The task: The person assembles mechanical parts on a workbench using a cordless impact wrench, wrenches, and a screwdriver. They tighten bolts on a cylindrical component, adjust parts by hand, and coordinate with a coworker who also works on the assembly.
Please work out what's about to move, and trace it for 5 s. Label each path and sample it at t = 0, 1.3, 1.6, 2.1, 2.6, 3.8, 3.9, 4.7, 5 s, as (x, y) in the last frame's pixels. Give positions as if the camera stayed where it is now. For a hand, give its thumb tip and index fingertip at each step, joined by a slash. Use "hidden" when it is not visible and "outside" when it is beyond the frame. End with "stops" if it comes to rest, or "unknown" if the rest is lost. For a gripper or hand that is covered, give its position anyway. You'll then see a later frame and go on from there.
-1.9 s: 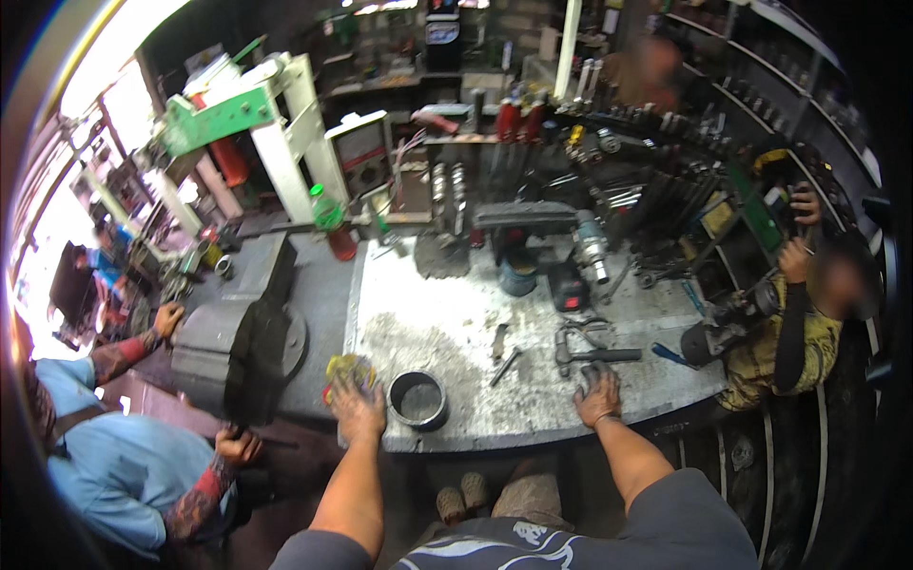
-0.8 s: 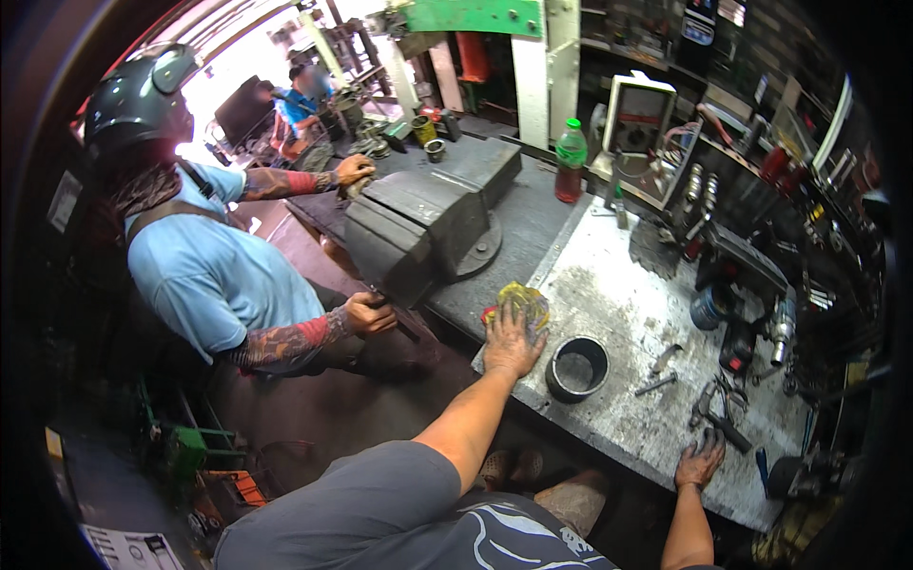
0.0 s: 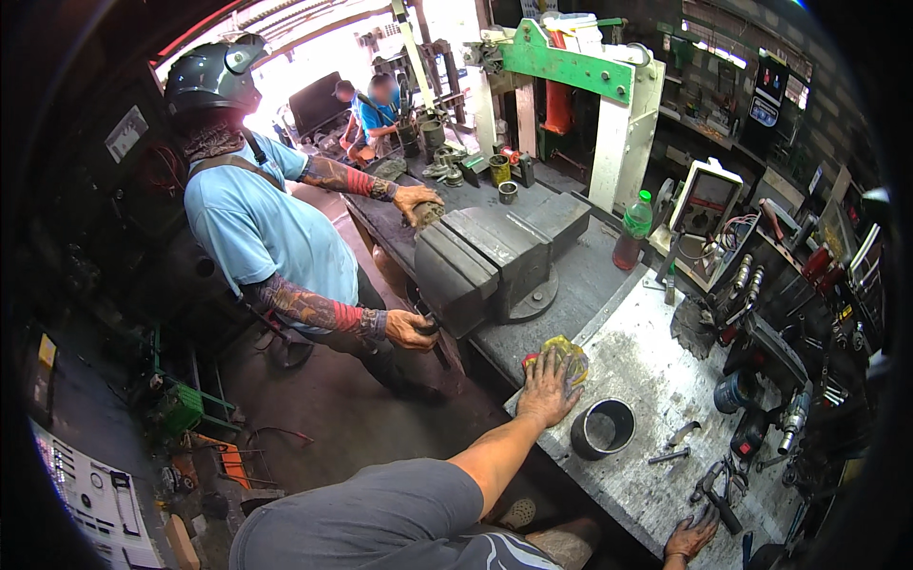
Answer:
left hand: (579, 389)/(565, 353) (552, 386)/(553, 348) (553, 382)/(554, 346) (566, 376)/(561, 342) (562, 375)/(558, 341) (538, 374)/(527, 343) (536, 375)/(526, 343) (539, 375)/(522, 342) (548, 375)/(529, 349)
right hand: (693, 521)/(713, 507) (674, 513)/(697, 502) (675, 510)/(697, 499) (677, 504)/(697, 496) (698, 521)/(712, 518) unknown

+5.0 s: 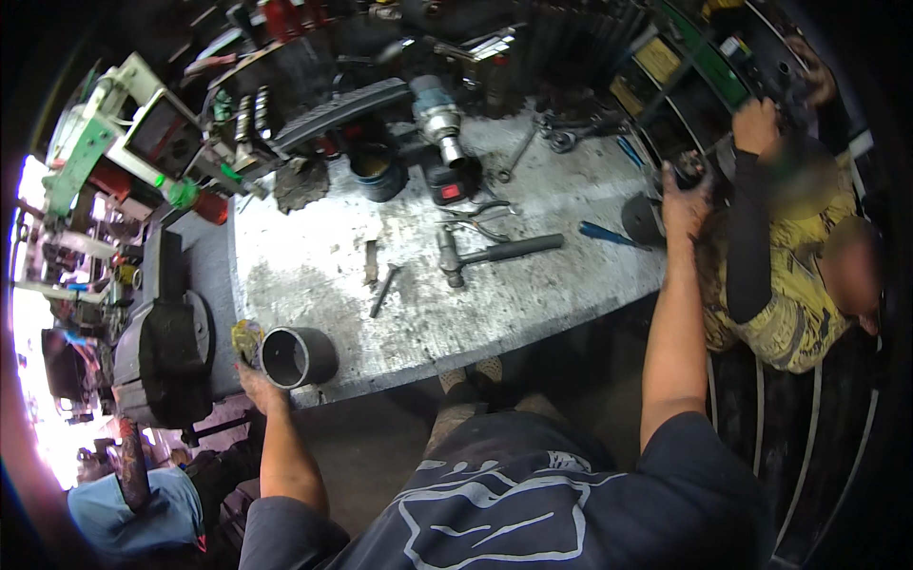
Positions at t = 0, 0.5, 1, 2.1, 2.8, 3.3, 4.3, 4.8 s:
left hand: (266, 353)/(242, 355) (276, 337)/(250, 345) (272, 347)/(248, 357) (266, 357)/(241, 354) (267, 349)/(245, 356) stops
right hand: (665, 166)/(699, 159) (657, 161)/(706, 164) (657, 174)/(688, 175) (653, 178)/(701, 171) (660, 180)/(701, 179) (657, 181)/(700, 180) (640, 180)/(693, 176) (641, 179)/(693, 175)

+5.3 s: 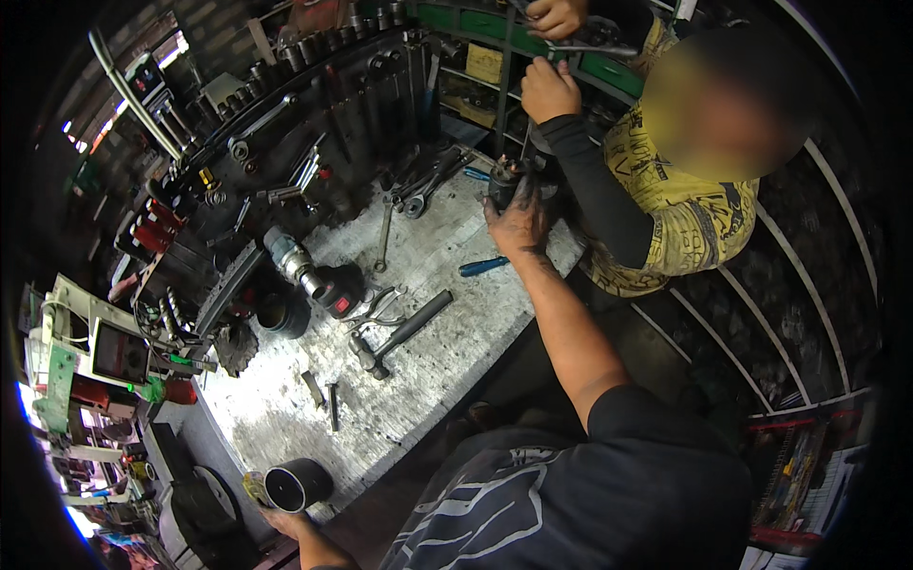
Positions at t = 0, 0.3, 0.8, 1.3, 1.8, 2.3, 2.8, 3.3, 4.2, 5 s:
left hand: (278, 487)/(255, 494) (282, 491)/(258, 500) (279, 494)/(265, 505) (278, 491)/(265, 506) (278, 496)/(265, 506) (283, 494)/(260, 503) (284, 492)/(257, 500) (289, 488)/(260, 502) (259, 487)/(254, 481) (347, 384)/(374, 355)
right hand: (485, 201)/(529, 165) (488, 202)/(531, 168) (501, 195)/(541, 166) (505, 186)/(545, 152) (503, 191)/(549, 161) (490, 198)/(536, 165) (490, 194)/(535, 161) (490, 197)/(535, 166) (468, 265)/(495, 213) (395, 388)/(330, 398)

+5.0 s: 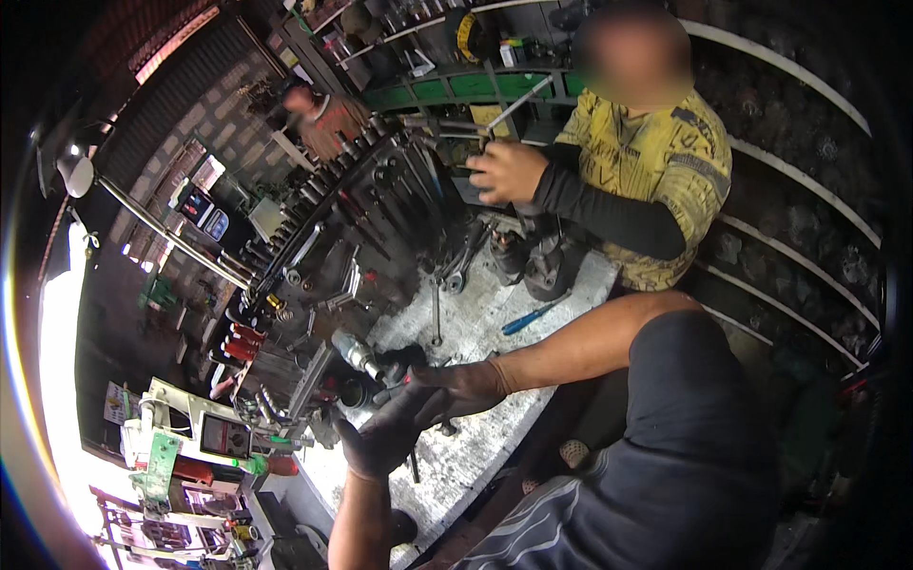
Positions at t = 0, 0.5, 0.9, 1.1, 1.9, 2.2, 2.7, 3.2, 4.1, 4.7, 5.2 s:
left hand: (396, 439)/(419, 416) (397, 435)/(421, 410) (396, 432)/(423, 405) (405, 409)/(413, 386) (488, 463)/(473, 449) (494, 462)/(478, 447) (239, 475)/(126, 452) (219, 530)/(184, 543) (519, 465)/(492, 442) (516, 465)/(491, 444) (493, 470)/(480, 459)
right hand: (419, 437)/(384, 450) (427, 449)/(393, 462) (440, 447)/(408, 465) (434, 400)/(419, 390) (501, 415)/(491, 399) (505, 419)/(495, 405) (300, 336)/(261, 294) (553, 142)/(608, 75) (513, 454)/(492, 433) (509, 457)/(490, 436) (487, 461)/(485, 449)

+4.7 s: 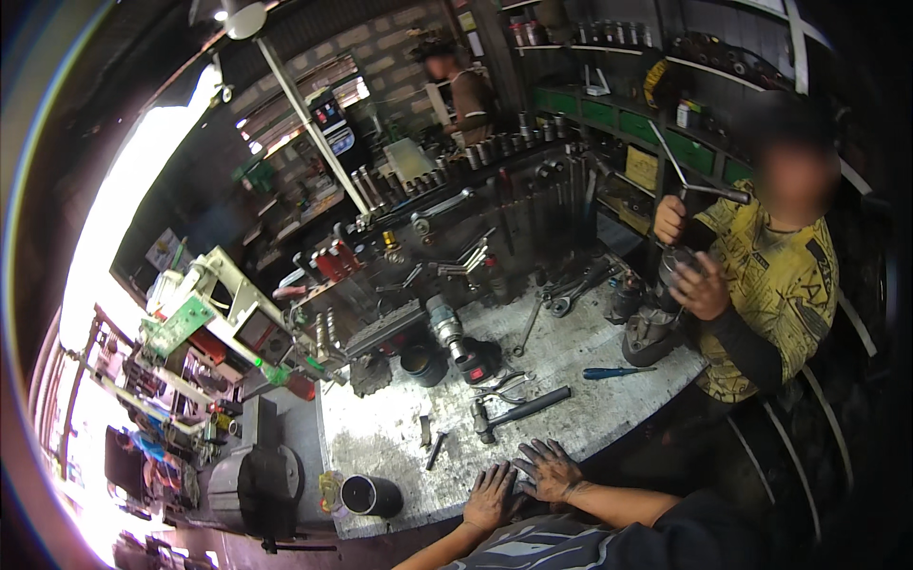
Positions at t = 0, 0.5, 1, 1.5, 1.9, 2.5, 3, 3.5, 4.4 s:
left hand: (523, 497)/(513, 468) (503, 492)/(496, 476) (328, 366)/(380, 322) outside/(625, 555) outside outside outside/(614, 549) (440, 493)/(428, 482) (433, 494)/(421, 481)
right hand: (521, 486)/(515, 459) (505, 482)/(508, 470) (572, 259)/(518, 252) (469, 547)/(435, 556) (493, 567)/outside (513, 566)/outside (503, 538)/(466, 545) (535, 449)/(534, 439) (528, 449)/(526, 437)

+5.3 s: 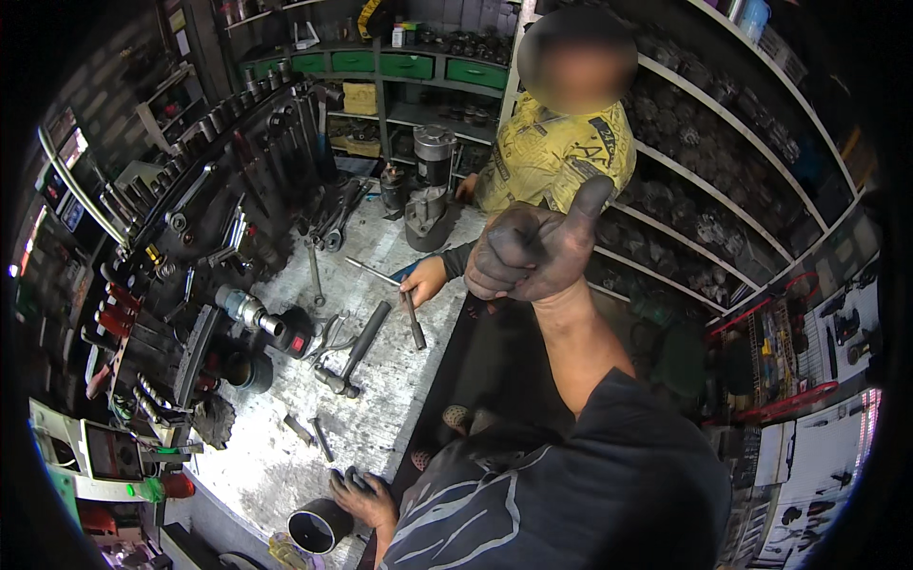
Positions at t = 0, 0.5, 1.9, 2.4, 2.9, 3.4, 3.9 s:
Y-shaped socket wrench: (404, 289) (404, 289) (392, 294) (404, 303) (441, 302) (418, 294) (360, 311)
metal pliers: (330, 342) (330, 342) (330, 342) (330, 342) (329, 334) (308, 355) (309, 411)
left hand: (363, 475)/(346, 471) (362, 475)/(346, 470) (410, 337)/(421, 352) (433, 346)/(409, 334) (350, 360)/(338, 346) (323, 389)/(316, 374) (347, 428)/(330, 420)
right hand: (617, 182)/(539, 259) (546, 178)/(496, 256) (434, 306)/(408, 273) (407, 318)/(391, 297) (434, 315)/(429, 298) (414, 303)/(399, 290) (357, 324)/(346, 323)

